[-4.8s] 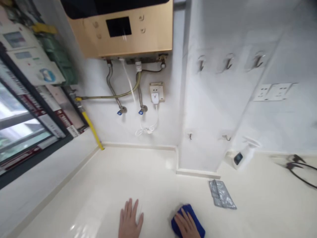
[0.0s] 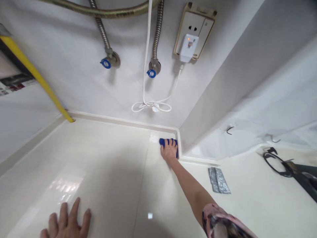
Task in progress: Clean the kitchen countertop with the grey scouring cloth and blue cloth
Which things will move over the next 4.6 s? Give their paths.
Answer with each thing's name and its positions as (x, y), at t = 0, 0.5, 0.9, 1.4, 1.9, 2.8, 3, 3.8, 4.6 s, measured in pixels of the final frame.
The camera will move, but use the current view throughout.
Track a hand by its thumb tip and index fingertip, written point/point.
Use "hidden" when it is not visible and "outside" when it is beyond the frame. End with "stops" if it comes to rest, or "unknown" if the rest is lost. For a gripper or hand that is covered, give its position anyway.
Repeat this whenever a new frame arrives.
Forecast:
blue cloth: (169, 147) (166, 224) (170, 171) (127, 171) (151, 212) (127, 136) (110, 135) (106, 186) (127, 202)
right hand: (163, 146)/(166, 140) outside/(155, 223) (164, 173)/(164, 163) (118, 179)/(120, 164) (152, 231)/(140, 217) (118, 137)/(123, 129) (101, 139)/(103, 130) (96, 208)/(85, 197) (191, 228)/(183, 221)

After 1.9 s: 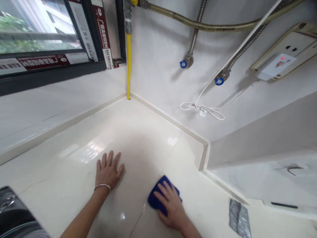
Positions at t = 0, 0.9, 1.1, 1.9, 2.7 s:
blue cloth: (164, 195) (163, 124) (150, 118) (140, 153) (148, 175)
left hand: (121, 164)/(118, 154) (120, 168)/(117, 156) (119, 169)/(117, 157) (117, 163)/(117, 152) (154, 181)/(150, 166)
right hand: (160, 209)/(155, 192) (155, 122)/(161, 117) (144, 118)/(147, 112) (130, 164)/(126, 152) (194, 234)/(188, 223)

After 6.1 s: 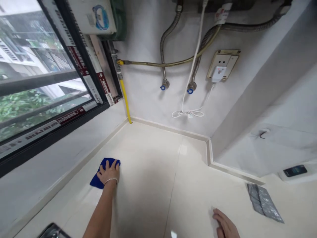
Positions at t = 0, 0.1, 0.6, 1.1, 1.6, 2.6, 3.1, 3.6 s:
blue cloth: (105, 173) (107, 171) (150, 173) (157, 189) (164, 166) (182, 202) (181, 188) (189, 170)
left hand: (117, 163)/(115, 160) (120, 162)/(119, 159) (160, 178)/(163, 175) (166, 184)/(161, 173) (177, 168)/(171, 155) (177, 214)/(191, 211) (188, 199)/(190, 186) (197, 179)/(198, 168)

